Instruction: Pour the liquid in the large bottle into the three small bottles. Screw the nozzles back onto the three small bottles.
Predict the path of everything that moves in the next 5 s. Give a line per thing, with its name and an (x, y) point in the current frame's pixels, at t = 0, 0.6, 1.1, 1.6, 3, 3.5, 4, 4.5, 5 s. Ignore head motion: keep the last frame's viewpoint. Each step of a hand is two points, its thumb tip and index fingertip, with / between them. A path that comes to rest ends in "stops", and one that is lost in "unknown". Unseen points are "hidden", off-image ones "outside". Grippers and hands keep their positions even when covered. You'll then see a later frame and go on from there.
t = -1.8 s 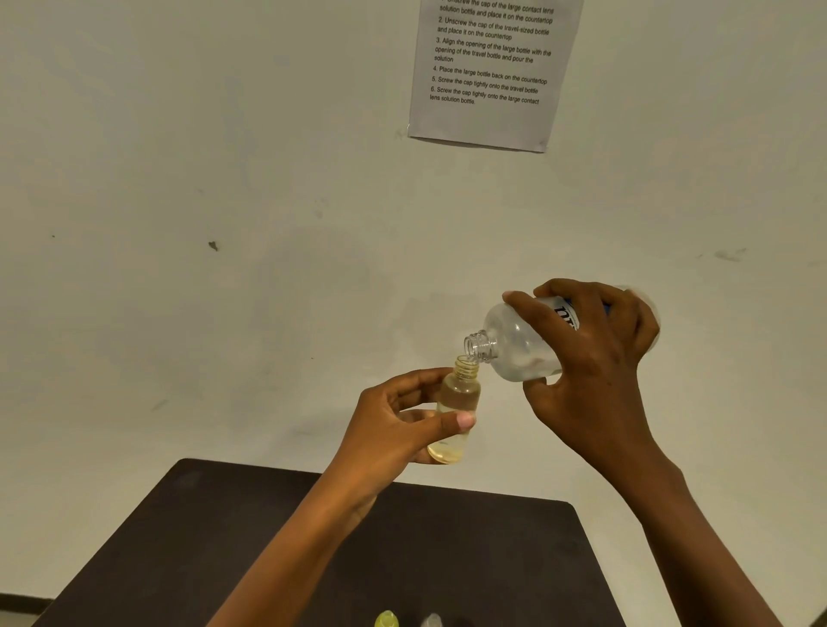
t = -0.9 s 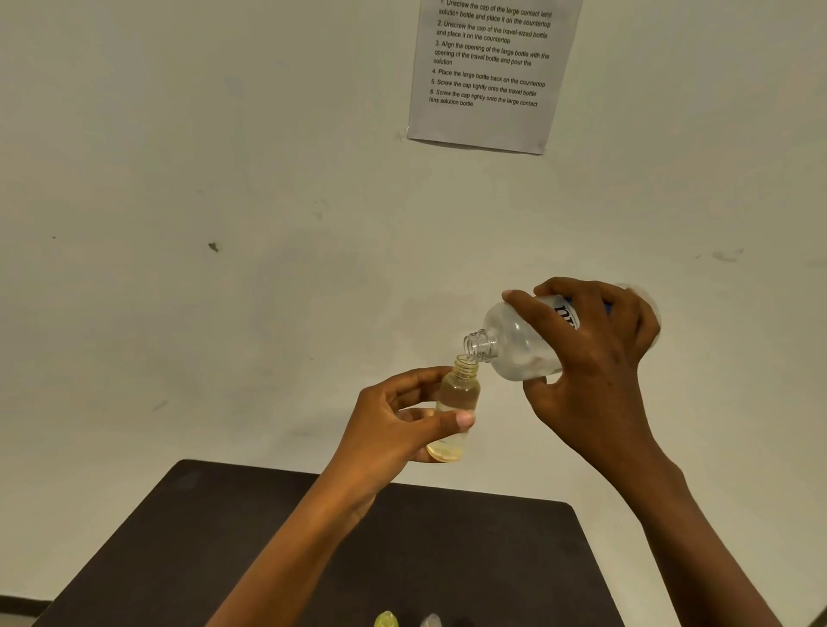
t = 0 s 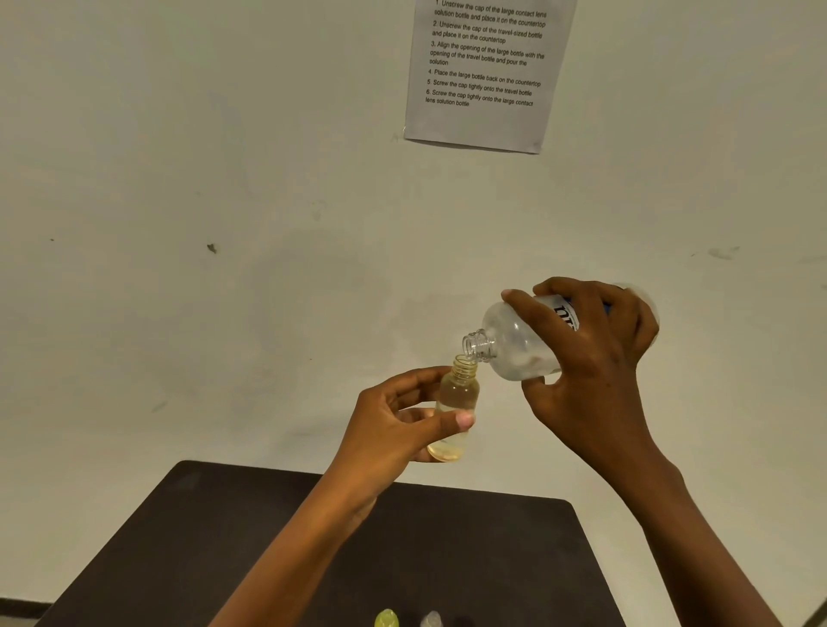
large clear plastic bottle: (558, 335) (543, 354) (498, 487) (494, 619) (506, 623) stops
small pale yellowish bottle: (455, 408) (449, 419) (401, 494) outside stops
purple spray nozzle: hidden hidden outside outside outside outside outside outside (461, 549)
left hand: (472, 410)/(458, 362) (462, 424)/(451, 379) (413, 507)/(400, 465) outside/(344, 612) outside outside outside outside/(435, 586) outside/(412, 603)
right hand: (526, 362)/(514, 291) (513, 383)/(504, 312) (475, 510)/(491, 453) outside/(505, 592) outside/(466, 600) outside outside outside/(453, 626) (456, 568)/(467, 551)

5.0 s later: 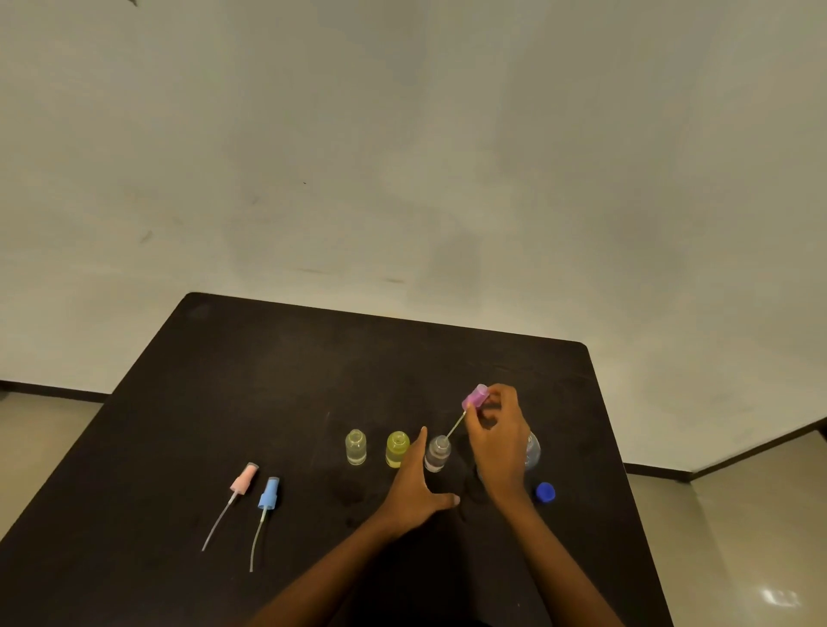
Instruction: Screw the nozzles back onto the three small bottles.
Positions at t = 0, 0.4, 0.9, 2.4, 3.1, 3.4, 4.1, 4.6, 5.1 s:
small clear bottle: (437, 452) (440, 452) (449, 448) (482, 472) (483, 461) (486, 464) (483, 460) (480, 458) (483, 453)
purple spray nozzle: (477, 397) (458, 415) (473, 409) (527, 406) (521, 396) (526, 394) (517, 391) (513, 399) (517, 403)
left hand: (460, 501)/(422, 428) (453, 472)/(424, 427) (469, 454)/(460, 436) (524, 441)/(493, 394) (523, 433)/(491, 388) (524, 442)/(495, 390) (519, 441)/(492, 391) stops
right hand: (468, 407)/(481, 393) (452, 426)/(461, 409) (468, 413)/(475, 404) (509, 375)/(518, 292) (517, 368)/(532, 281) (505, 381)/(534, 293) (497, 380)/(527, 297) (499, 380)/(521, 296) (519, 383)/(511, 294)

